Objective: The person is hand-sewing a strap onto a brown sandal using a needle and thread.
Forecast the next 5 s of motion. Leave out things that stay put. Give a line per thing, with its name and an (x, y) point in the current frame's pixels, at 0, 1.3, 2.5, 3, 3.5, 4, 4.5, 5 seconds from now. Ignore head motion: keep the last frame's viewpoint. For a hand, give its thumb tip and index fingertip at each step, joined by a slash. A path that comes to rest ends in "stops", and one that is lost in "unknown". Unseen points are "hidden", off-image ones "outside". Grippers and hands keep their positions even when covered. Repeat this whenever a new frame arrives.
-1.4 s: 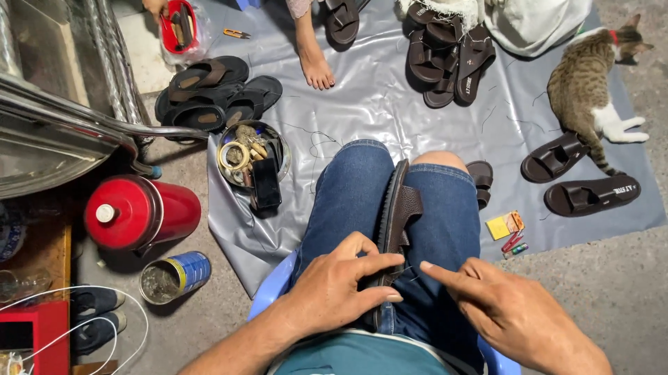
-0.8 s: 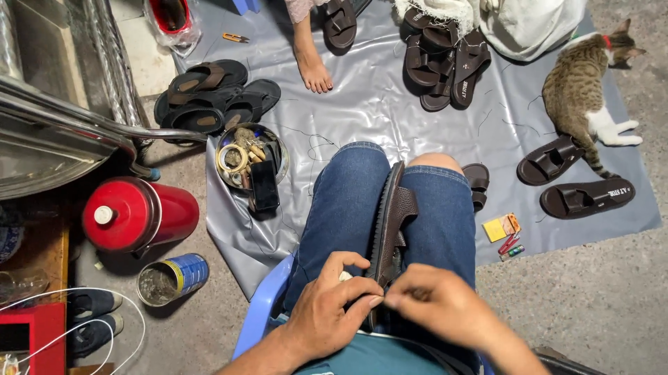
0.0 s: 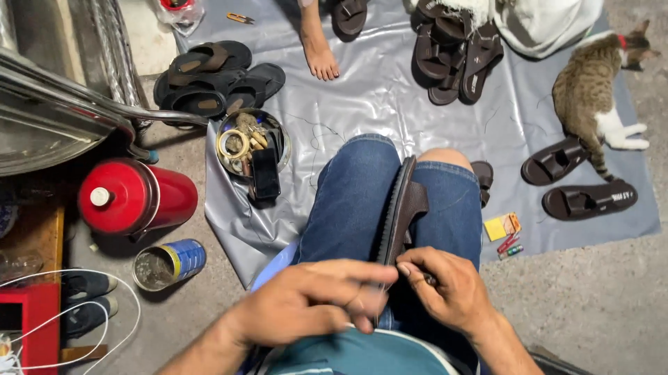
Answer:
brown sandal with ridged black sole: (401, 217) (398, 232) (393, 236) (395, 237) (396, 237) (408, 236) (416, 235) (409, 244)
sewing needle with brown handle: (426, 277) hidden hidden hidden hidden (453, 275) (467, 262) (425, 272)
thin sewing thread: (384, 285) hidden hidden hidden (416, 266) (417, 259) (428, 267) (406, 279)
left hand: (355, 331)/(365, 309) (383, 298)/(380, 274) (359, 289)/(365, 272) (376, 275)/(383, 269) (368, 280)/(403, 258) (408, 279)/(411, 270) (418, 270)/(419, 260) (393, 277)/(397, 278)
right hand: (408, 270)/(403, 265) (434, 288)/(394, 263) (409, 282)/(395, 263) (410, 285)/(394, 262) (464, 296)/(422, 264) (429, 295)/(423, 247) (440, 262)/(436, 265) (417, 279)/(416, 284)

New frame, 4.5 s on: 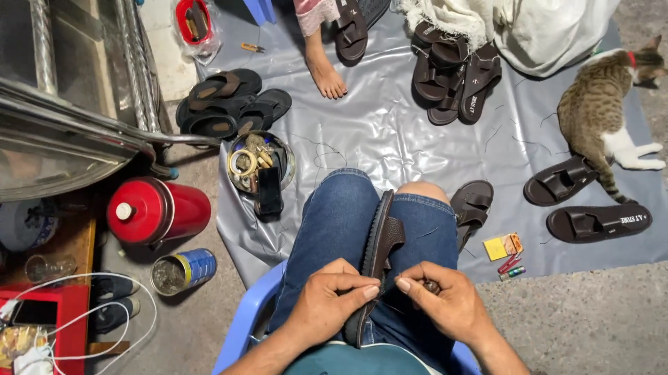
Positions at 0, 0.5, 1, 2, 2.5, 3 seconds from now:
brown sandal with ridged black sole: (378, 258) (370, 267) (365, 264) (362, 265) (367, 252) (364, 264)
sewing needle with brown handle: (426, 285) (384, 293) (394, 312) (394, 300) (394, 294) hidden
thin sewing thread: (387, 289) (364, 299) (357, 319) (427, 293) (409, 294) (385, 295)
left hand: (376, 291)/(379, 282) (350, 297)/(355, 297) (345, 319)/(352, 317) (336, 315)/(347, 300) (295, 352)/(312, 353) (312, 284)/(336, 274)
right hand: (399, 284)/(398, 286) (375, 299)/(377, 304) (365, 319)/(367, 327) (609, 314)/(619, 299) (375, 288)/(373, 279) (419, 295)/(413, 289)

